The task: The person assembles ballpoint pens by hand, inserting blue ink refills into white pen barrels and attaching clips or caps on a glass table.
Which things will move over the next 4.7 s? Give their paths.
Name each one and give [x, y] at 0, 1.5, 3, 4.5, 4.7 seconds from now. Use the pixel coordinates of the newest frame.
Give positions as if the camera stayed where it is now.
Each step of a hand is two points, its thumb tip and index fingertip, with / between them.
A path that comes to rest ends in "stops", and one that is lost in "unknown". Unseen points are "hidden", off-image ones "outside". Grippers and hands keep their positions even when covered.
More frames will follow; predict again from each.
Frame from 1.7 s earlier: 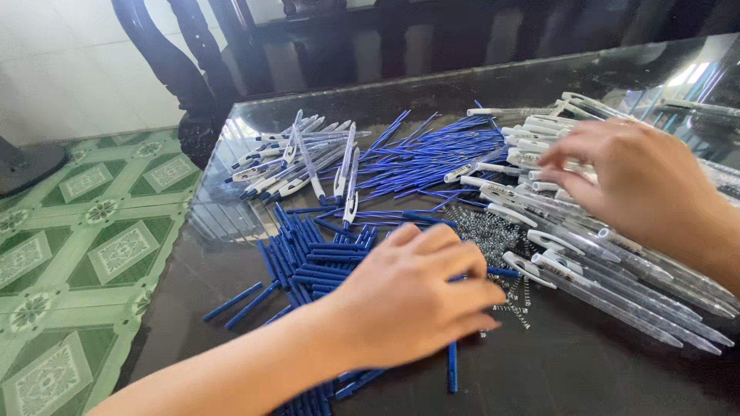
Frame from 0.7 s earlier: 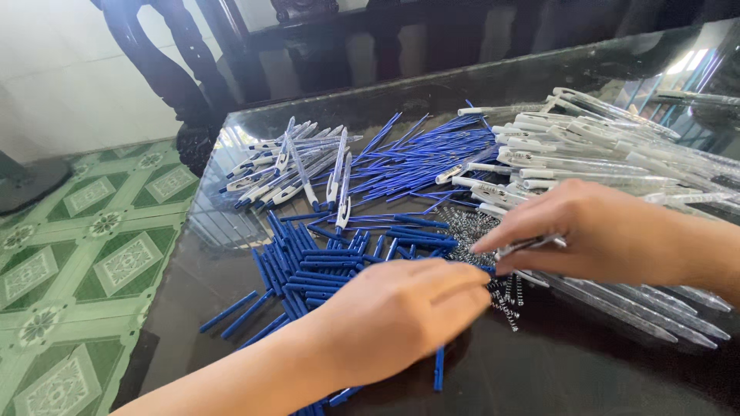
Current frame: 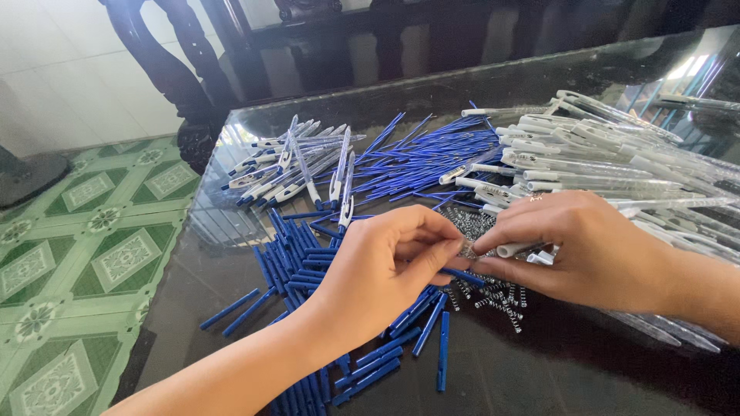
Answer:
white and clear pen barrel: [523, 248] [501, 245] [545, 224] [597, 175] [597, 169]
left hand: [458, 249]/[461, 248] [470, 251]/[479, 240] [334, 209]/[350, 198] [413, 218]/[405, 218] [409, 215]/[403, 214]
right hand: [480, 275]/[470, 264] [497, 266]/[465, 227] [512, 243]/[474, 173] [559, 197]/[559, 200] [560, 191]/[556, 190]

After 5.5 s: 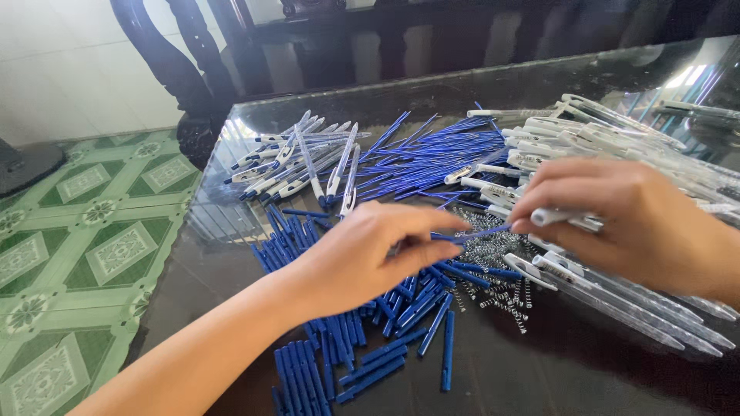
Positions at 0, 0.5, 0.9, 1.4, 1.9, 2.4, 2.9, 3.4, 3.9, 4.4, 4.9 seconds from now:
white and clear pen barrel: [567, 218] [554, 206] [500, 227] [491, 225] [480, 222] [476, 242] [485, 246] [483, 249] [477, 251] [293, 113] [305, 142]
thin blue ink refill: [483, 232] [477, 215] [472, 230] hidden hidden hidden hidden hidden hidden hidden hidden
blue plastic pen plunger: [435, 238] [384, 230] [400, 238] [419, 232] [438, 225] [443, 244] hidden hidden hidden hidden hidden
left hand: [454, 254]/[472, 228] [431, 230]/[443, 223] [449, 242]/[458, 235] [481, 251]/[494, 222] [433, 239]/[428, 224] [460, 256]/[420, 253] [463, 243]/[437, 298] [461, 224]/[438, 309] [458, 221]/[459, 311] [269, 123]/[265, 126] [372, 184]/[374, 206]
right hand: [524, 233]/[516, 229] [525, 230]/[499, 206] [517, 245]/[476, 186] [498, 266]/[478, 269] [489, 234]/[478, 204] [493, 251]/[479, 227] [498, 254]/[484, 230] [503, 250]/[489, 236] [502, 257]/[486, 238] [563, 153]/[567, 106] [512, 218]/[519, 191]

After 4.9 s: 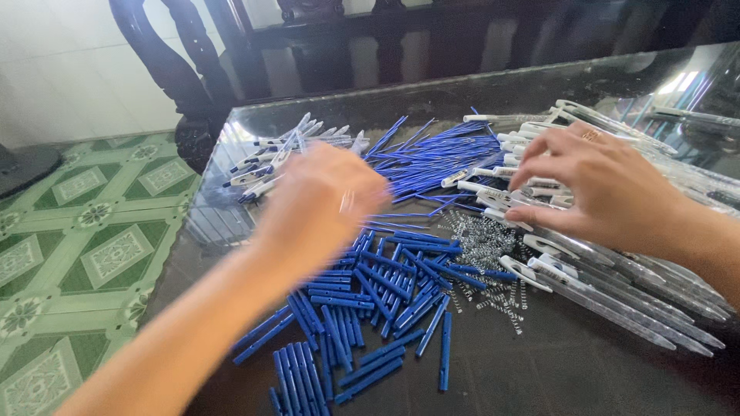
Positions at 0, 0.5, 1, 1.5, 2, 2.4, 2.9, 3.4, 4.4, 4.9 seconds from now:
white and clear pen barrel: [307, 146] [328, 193] stops
white and clear pen barrel: hidden [516, 161] [504, 209] [501, 229] [479, 237] [476, 234] [491, 196] [503, 192] hidden hidden
thin blue ink refill: hidden hidden hidden hidden hidden hidden hidden [398, 214] [450, 225] [483, 173]
left hand: [373, 189]/[375, 210] [471, 289]/[457, 310] [448, 271]/[460, 273] [463, 253]/[475, 230] [468, 260]/[461, 246] [461, 243]/[449, 236] [416, 193]/[422, 187] [369, 217]/[364, 216] [441, 224]/[440, 205] [406, 245]/[402, 231]
right hand: [510, 222]/[517, 196] [523, 184]/[519, 170] [521, 221]/[509, 205] [517, 240]/[494, 223] [500, 244]/[488, 230] [494, 249]/[481, 228] [515, 215]/[492, 192] [521, 210]/[481, 170] [535, 239]/[457, 217] [536, 188]/[502, 169]

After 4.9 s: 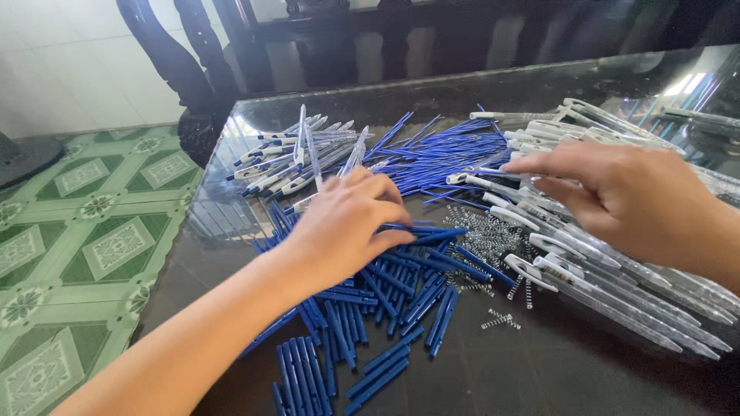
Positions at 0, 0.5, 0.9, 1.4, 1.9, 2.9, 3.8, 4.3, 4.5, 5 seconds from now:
white and clear pen barrel: hidden hidden hidden hidden [508, 219] [493, 236] [308, 151] [339, 198] stops
white and clear pen barrel: hidden hidden hidden hidden hidden hidden [617, 302] [624, 309] [600, 292] [522, 273]
thin blue ink refill: [490, 171] [469, 215] [475, 213] [479, 204] [480, 220] hidden hidden hidden hidden hidden
blue plastic pen plunger: [419, 229] [415, 228] [424, 215] [426, 209] [453, 220] [446, 239] hidden hidden hidden hidden
small metal spring: hidden hidden hidden hidden hidden hidden hidden hidden [504, 320] [488, 296]
left hand: [411, 242]/[407, 228] [406, 232]/[396, 224] [400, 215]/[420, 210] [400, 214]/[420, 202] [422, 228]/[447, 217] [450, 248]/[424, 249] [283, 177]/[260, 175] [506, 349]/[481, 304] [495, 324]/[475, 308] [483, 296]/[467, 276]
right hand: [544, 187]/[510, 167] [542, 219]/[494, 208] [550, 210]/[502, 203] [553, 204]/[507, 195] [526, 230]/[477, 200] [515, 257]/[489, 206] [544, 269]/[560, 248] [535, 274]/[559, 258] [538, 267]/[555, 260] [528, 274]/[519, 282]

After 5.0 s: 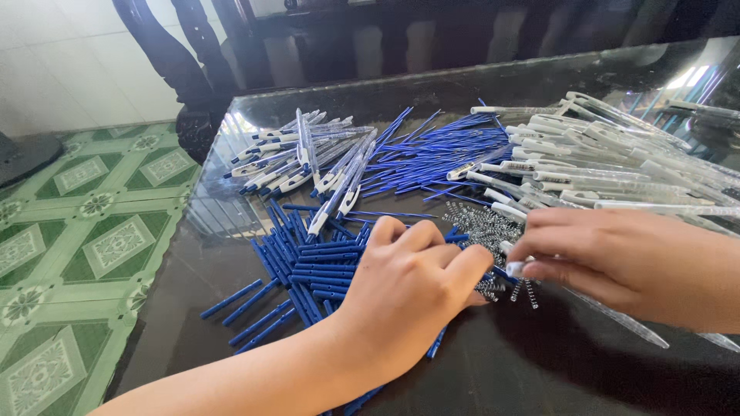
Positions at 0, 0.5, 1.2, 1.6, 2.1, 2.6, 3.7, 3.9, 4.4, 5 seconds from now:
white and clear pen barrel: [523, 269] [525, 265] [531, 247] [516, 253] [507, 255] [546, 207] [529, 244] [555, 224] [544, 233] [562, 228]
thin blue ink refill: hidden hidden hidden hidden hidden hidden [460, 245] [476, 220] [474, 246] [482, 238]
blue plastic pen plunger: hidden hidden hidden hidden hidden hidden hidden hidden [412, 248] [426, 236]
small metal spring: [488, 294] [489, 292] [483, 275] hidden hidden hidden hidden hidden hidden hidden
left hand: [483, 293]/[466, 273] [488, 295]/[466, 269] [469, 263]/[463, 271] [466, 251]/[469, 246] [481, 261]/[484, 251] [386, 183]/[376, 171] [414, 234]/[407, 265] [405, 264]/[413, 241] [394, 248]/[393, 241] [407, 238]/[404, 233]
right hand: [529, 271]/[520, 278] [502, 286]/[509, 282] [504, 271]/[513, 259] [500, 290]/[502, 258] [500, 273]/[482, 251] [525, 229]/[498, 185] [494, 260]/[467, 240] [522, 233]/[504, 216] [509, 256]/[493, 246] [522, 246]/[503, 234]

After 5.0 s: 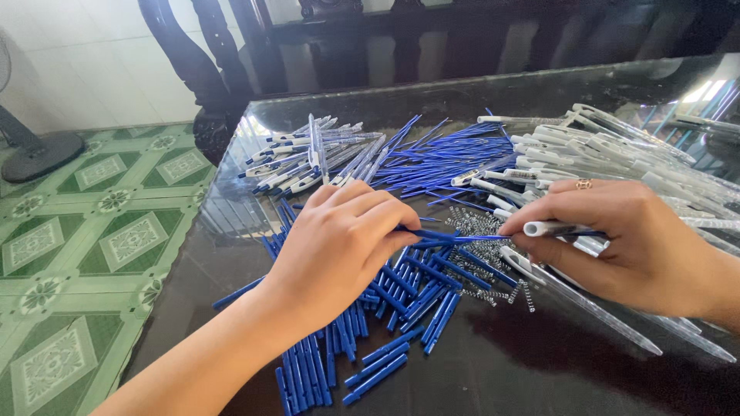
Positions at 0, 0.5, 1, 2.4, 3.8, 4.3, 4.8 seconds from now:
white and clear pen barrel: [557, 230] [545, 265] [527, 259] [475, 265] [476, 265] [354, 144] hidden
thin blue ink refill: [483, 238] [497, 257] [485, 267] hidden hidden hidden hidden
blue plastic pen plunger: [430, 235] [460, 258] [442, 269] [422, 268] [446, 272] hidden hidden
left hand: [413, 236]/[410, 231] [439, 262]/[469, 252] [460, 275]/[470, 268] [466, 284]/[438, 253] [464, 283]/[413, 291] [325, 162]/[299, 189] [419, 235]/[413, 222]
right hand: [520, 246]/[503, 235] [531, 264]/[500, 242] [506, 309]/[478, 248] [497, 286]/[470, 242] [520, 266]/[490, 249] [556, 210]/[555, 187] [549, 240]/[562, 209]

